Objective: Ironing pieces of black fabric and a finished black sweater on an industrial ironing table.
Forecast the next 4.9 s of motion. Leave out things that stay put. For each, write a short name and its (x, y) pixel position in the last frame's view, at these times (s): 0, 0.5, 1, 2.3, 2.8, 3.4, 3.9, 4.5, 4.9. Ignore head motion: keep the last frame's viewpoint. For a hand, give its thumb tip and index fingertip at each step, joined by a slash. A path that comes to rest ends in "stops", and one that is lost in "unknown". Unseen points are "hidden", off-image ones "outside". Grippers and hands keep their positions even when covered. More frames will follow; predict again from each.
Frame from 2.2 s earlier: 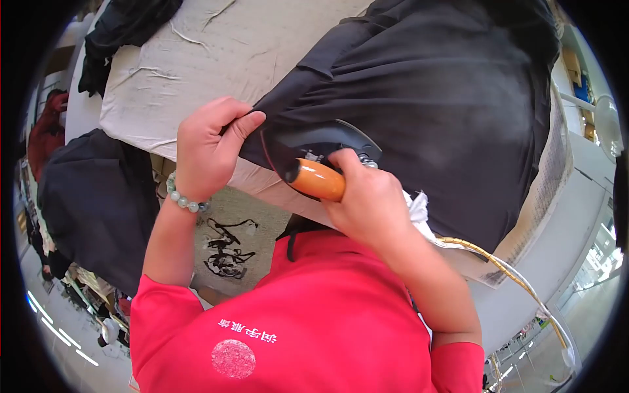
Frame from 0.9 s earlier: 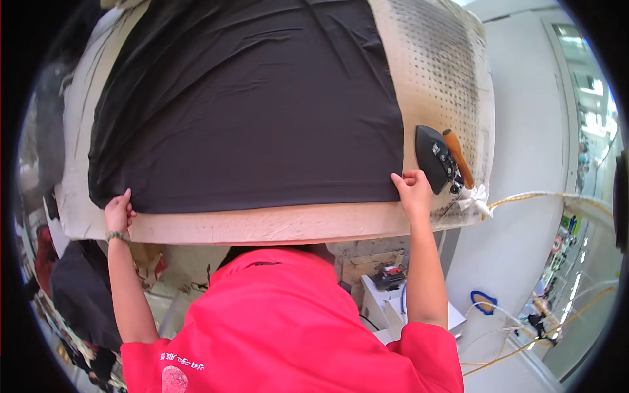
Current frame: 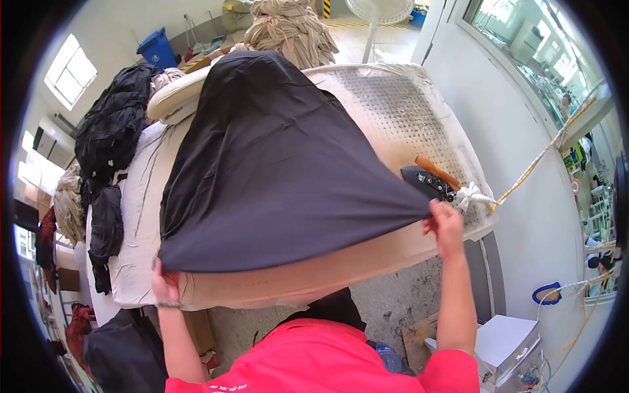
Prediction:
black steam iron with wooden handle: (429, 182) (429, 182) (429, 182) (429, 182) (429, 182) (429, 182) (418, 198) stops
large black fabric garment: (275, 177) (280, 239) (246, 72) (279, 198) (285, 198) (297, 205) (301, 216) (295, 217) (292, 221)
left hand: (156, 260)/(163, 255) (93, 311)/(84, 295) (85, 179)/(84, 183) (195, 290)/(183, 283) (335, 274)/(336, 269) (393, 247)/(383, 221) (382, 258)/(386, 239) (368, 226)/(367, 202) (399, 265)/(393, 239)
right hand: (433, 204)/(427, 217) (525, 247)/(514, 246) (419, 51)/(418, 64) (399, 231)/(403, 241) (390, 244)/(397, 252) (401, 234)/(400, 225) (422, 188)/(425, 176) (385, 247)/(390, 258) (423, 193)/(424, 176)

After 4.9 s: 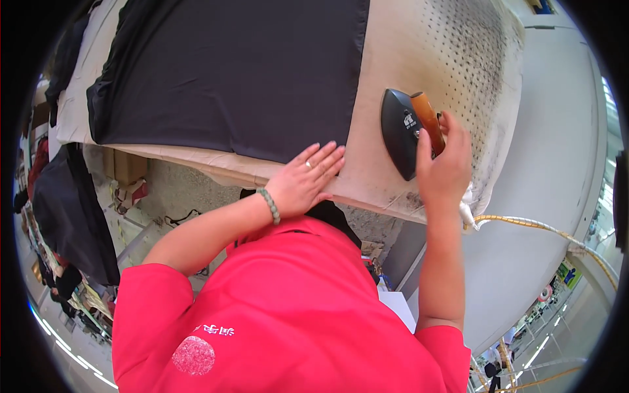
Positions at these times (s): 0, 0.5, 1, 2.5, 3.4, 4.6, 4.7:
black steam iron with wooden handle: (408, 132) (349, 129) (348, 145) outside (431, 94) (134, 64) (145, 63)
large black fabric garment: (236, 69) (236, 69) (236, 69) (236, 69) (236, 69) (177, 19) (180, 11)
left hand: (330, 193)/(343, 158) (321, 200)/(340, 179) (324, 88)/(343, 74) outside outside (67, 118)/(78, 105) (66, 125)/(77, 111)
right hand: (418, 136)/(436, 119) (364, 136)/(372, 111) (360, 157)/(363, 134) outside (440, 78)/(448, 90) (124, 53)/(140, 46) (137, 49)/(154, 40)

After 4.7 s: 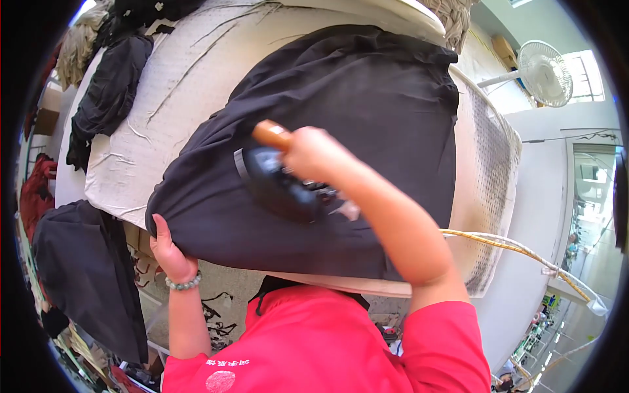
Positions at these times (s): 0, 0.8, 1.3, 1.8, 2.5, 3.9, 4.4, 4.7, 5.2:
black steam iron with wooden handle: (281, 177) (387, 228) (282, 246) (463, 232) (469, 242) stops
large black fabric garment: (334, 138) (313, 183) (327, 170) (335, 154) (340, 154) (350, 169) (328, 178) (331, 181) (331, 187)
left hand: (154, 216)/(166, 198) (123, 216)/(147, 191) (131, 202)/(151, 184) (151, 205)/(166, 188) (188, 202)/(181, 183) (199, 207)/(197, 191) (160, 174)/(153, 175) (141, 171)/(131, 174) (173, 143)/(158, 150)
right hand: (282, 160)/(295, 154) (392, 219)/(397, 218) (270, 247)/(287, 225) (467, 224)/(470, 228) (424, 239)/(431, 245) (424, 250)/(427, 248) (438, 129)/(445, 132) (450, 91)/(455, 93) (481, 117)/(492, 113)

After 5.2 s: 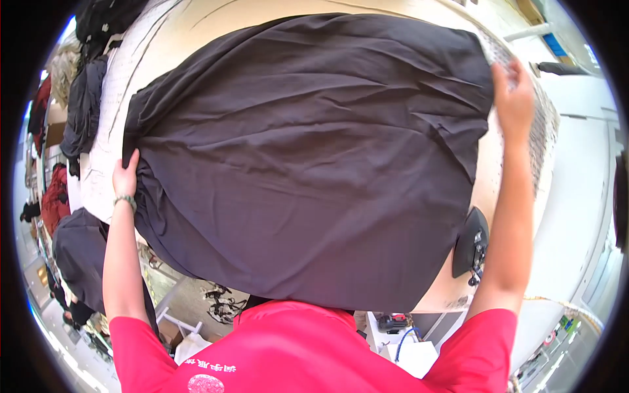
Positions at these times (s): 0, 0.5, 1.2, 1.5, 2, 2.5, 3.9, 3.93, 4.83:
black steam iron with wooden handle: (471, 246) (471, 246) (471, 246) (471, 246) (471, 246) (476, 235) (454, 171) (452, 181) (451, 250)
large black fabric garment: (305, 167) (307, 153) (307, 185) (308, 183) (328, 183) (328, 183) (322, 190) (324, 193) (340, 220)
left hand: (135, 151)/(128, 158) (138, 152)/(139, 148) (140, 209)/(134, 213) (143, 221)/(135, 210) (307, 267)/(322, 245) (430, 186)/(447, 141) (415, 304)/(415, 299) (413, 306)/(413, 301) (408, 311)/(430, 291)
right hand: (495, 65)/(512, 60) (425, 251)/(429, 257) (426, 297)/(425, 301) (401, 288)/(424, 283) (425, 269)/(448, 259) (485, 228)/(497, 223) (468, 160)/(468, 156) (468, 171)/(468, 166) (462, 259)/(462, 243)

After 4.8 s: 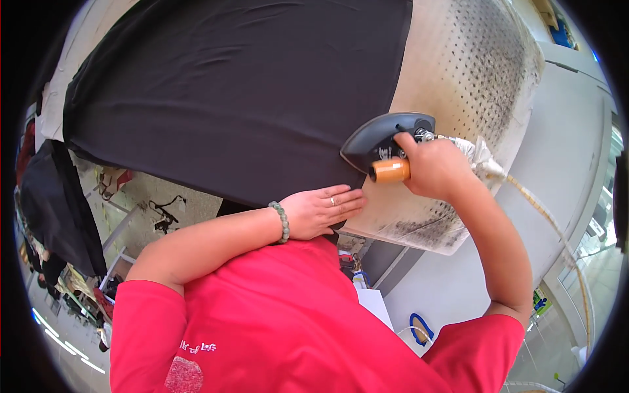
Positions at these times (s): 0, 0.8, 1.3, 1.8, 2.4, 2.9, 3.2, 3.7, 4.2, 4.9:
black steam iron with wooden handle: (385, 147) (424, 148) (368, 181) (80, 125) (386, 129) (72, 118) (190, 76) (270, 8) (96, 78) (433, 151)
large black fabric garment: (241, 98) (241, 98) (228, 86) (198, 80) (153, 81) (204, 69) (181, 82) (129, 69) (181, 47) (235, 77)
left hand: (332, 233)/(360, 208) (287, 170)/(303, 149) (76, 111)/(80, 108) (64, 97)/(73, 93) unknown
right hand: (403, 165)/(404, 143) (428, 150)/(439, 160) (393, 169)/(392, 193) (64, 145)/(90, 125) (425, 99)/(418, 130) (63, 125)/(87, 113) (197, 77)/(228, 69) outside/(296, 13) (91, 82)/(116, 77) (448, 142)/(469, 145)

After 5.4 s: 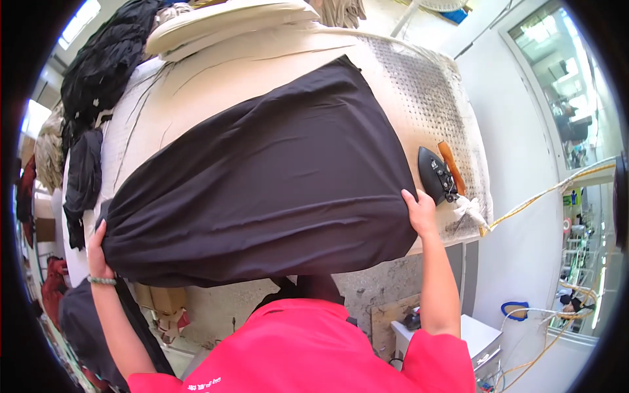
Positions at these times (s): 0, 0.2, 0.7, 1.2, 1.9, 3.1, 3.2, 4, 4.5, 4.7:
large black fabric garment: (275, 187) (281, 199) (292, 211) (294, 222) (310, 253) (276, 220) (277, 220) (283, 207) stops
left hand: (102, 222)/(112, 216) (108, 236)/(117, 231) (148, 254)/(137, 249) (182, 219)/(177, 228) (118, 251)/(117, 240) (148, 166)/(145, 169) (148, 167)/(144, 169) (301, 184)/(299, 160) (345, 145)/(353, 127) (361, 115)/(367, 102)
right hand: (403, 192)/(405, 195) (425, 241)/(423, 243) (402, 174)/(404, 170) (387, 116)/(391, 123) (515, 160)/(506, 150) (375, 103)/(382, 109) (374, 103)/(382, 109) (368, 184)/(385, 166) (355, 201)/(364, 172) (353, 203)/(361, 174)

